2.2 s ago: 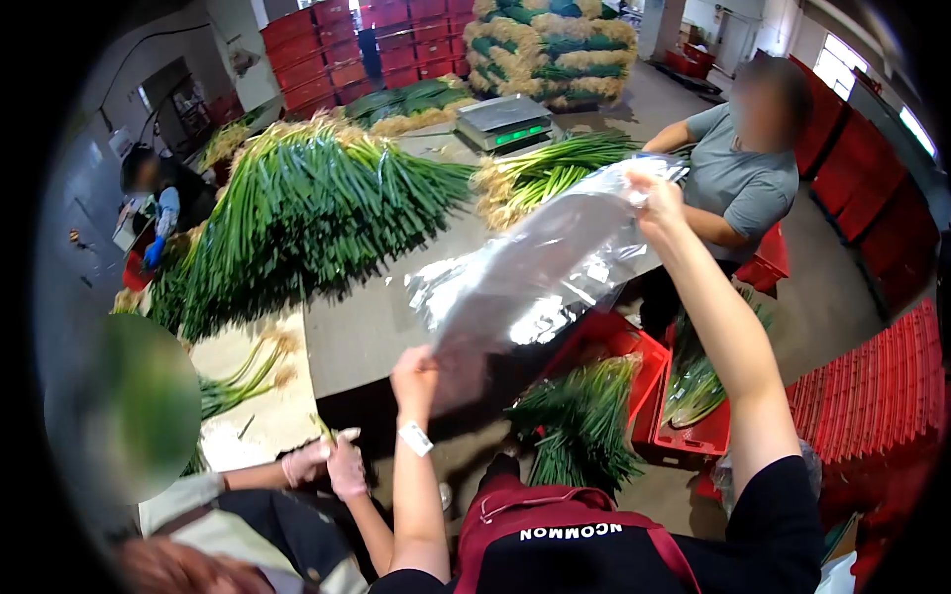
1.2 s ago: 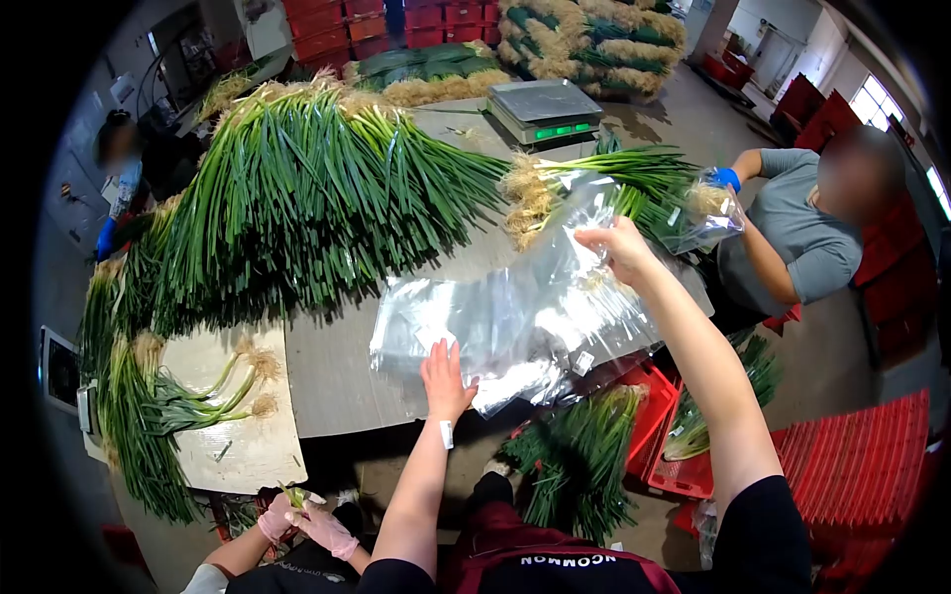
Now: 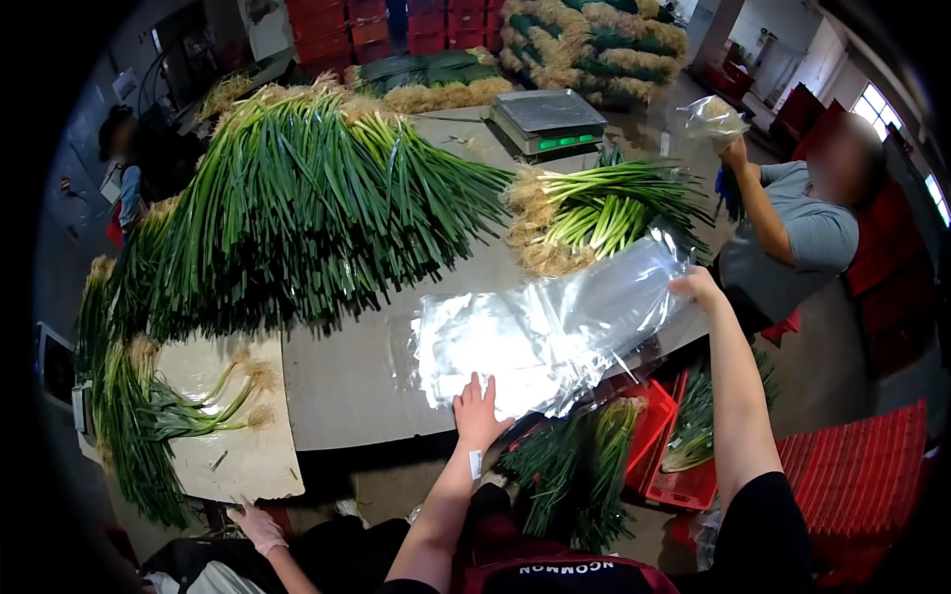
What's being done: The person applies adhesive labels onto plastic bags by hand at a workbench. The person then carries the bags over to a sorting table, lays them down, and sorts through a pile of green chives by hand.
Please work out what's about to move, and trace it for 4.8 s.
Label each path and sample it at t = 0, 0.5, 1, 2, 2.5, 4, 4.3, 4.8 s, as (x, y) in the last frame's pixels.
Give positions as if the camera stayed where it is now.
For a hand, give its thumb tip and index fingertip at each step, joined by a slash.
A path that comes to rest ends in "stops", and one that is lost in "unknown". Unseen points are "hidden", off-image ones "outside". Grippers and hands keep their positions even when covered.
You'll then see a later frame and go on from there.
stack of clear plastic bags: (557, 324) (555, 336) (551, 343) stops
left hand: (510, 419)/(492, 378) (516, 415)/(500, 368) (481, 394)/(456, 357) (369, 285)/(355, 273) (361, 269)/(360, 261) (359, 262)/(358, 261) (353, 256)/(357, 259) (350, 260)/(353, 261)
right hand: (674, 282)/(679, 279) (578, 351)/(587, 320) (537, 382)/(538, 346) stops

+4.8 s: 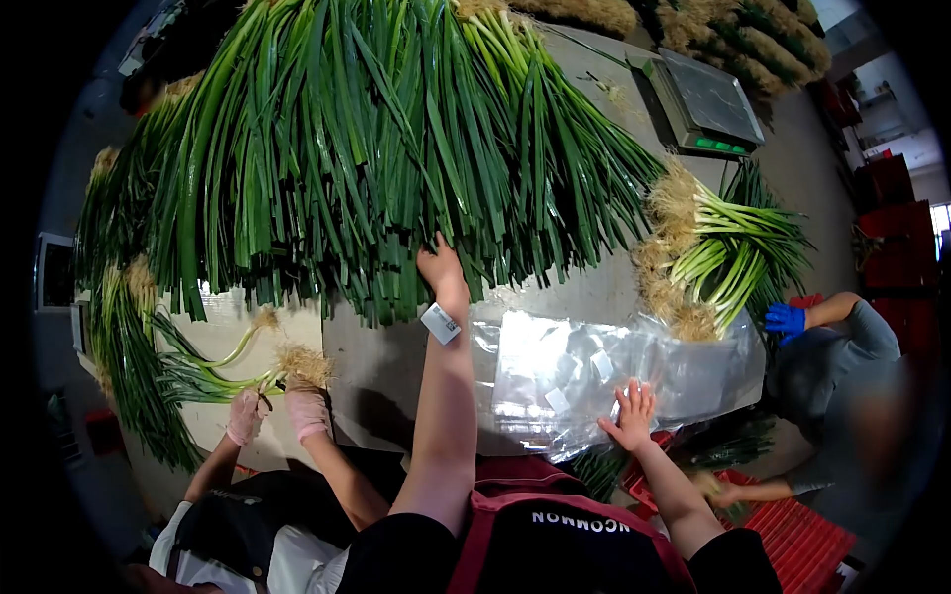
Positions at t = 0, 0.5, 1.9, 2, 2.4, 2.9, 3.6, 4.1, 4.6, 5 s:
short light green chive leaf piece: hidden hidden hidden (481, 301) (454, 332) (437, 352) (418, 376) stops
dark green chive leaf piece: hidden hidden hidden hidden hidden hidden hidden (506, 98) (478, 273) (462, 392)
left hand: (434, 233)/(437, 233) (438, 231)/(443, 242) (473, 272)/(478, 268) (474, 301)/(478, 295) (430, 296)/(442, 292) (470, 336)/(460, 324) (442, 144)/(465, 140) (469, 113)/(469, 111) (474, 192)/(502, 181) (441, 356)/(446, 327)

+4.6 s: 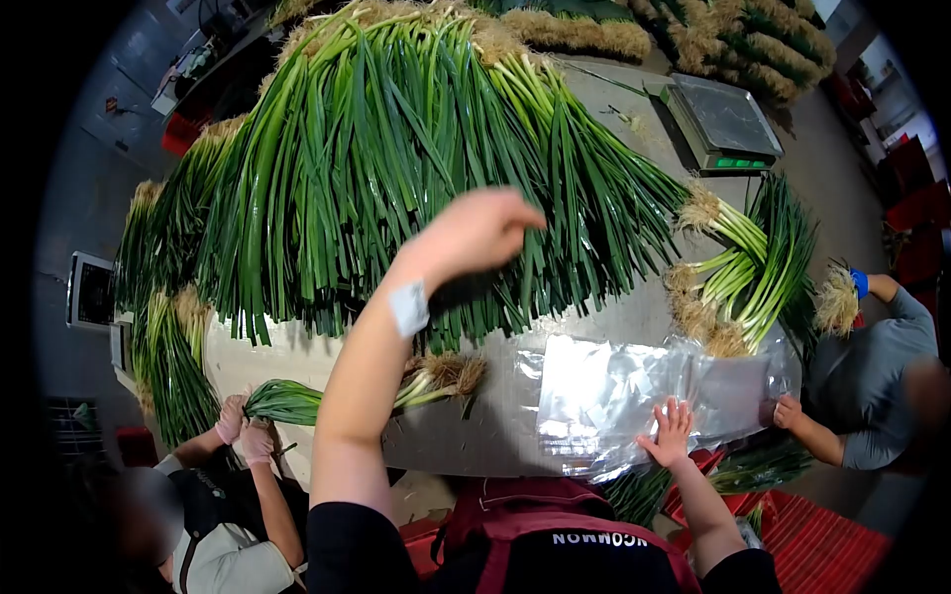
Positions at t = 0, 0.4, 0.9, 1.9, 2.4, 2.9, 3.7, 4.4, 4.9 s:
dark green chive leaf piece: (521, 304) (509, 416) stops
thin green chive leaf piece: hidden hidden hidden hidden hidden hidden hidden (343, 124) (415, 424)
left hand: (513, 233)/(537, 222) (489, 379)/(493, 353) (351, 329)/(346, 315) (320, 208)/(323, 200) (336, 296)/(333, 260) (352, 248)/(356, 234) (356, 226)/(366, 198) (375, 148)/(376, 144) (428, 252)/(429, 235)

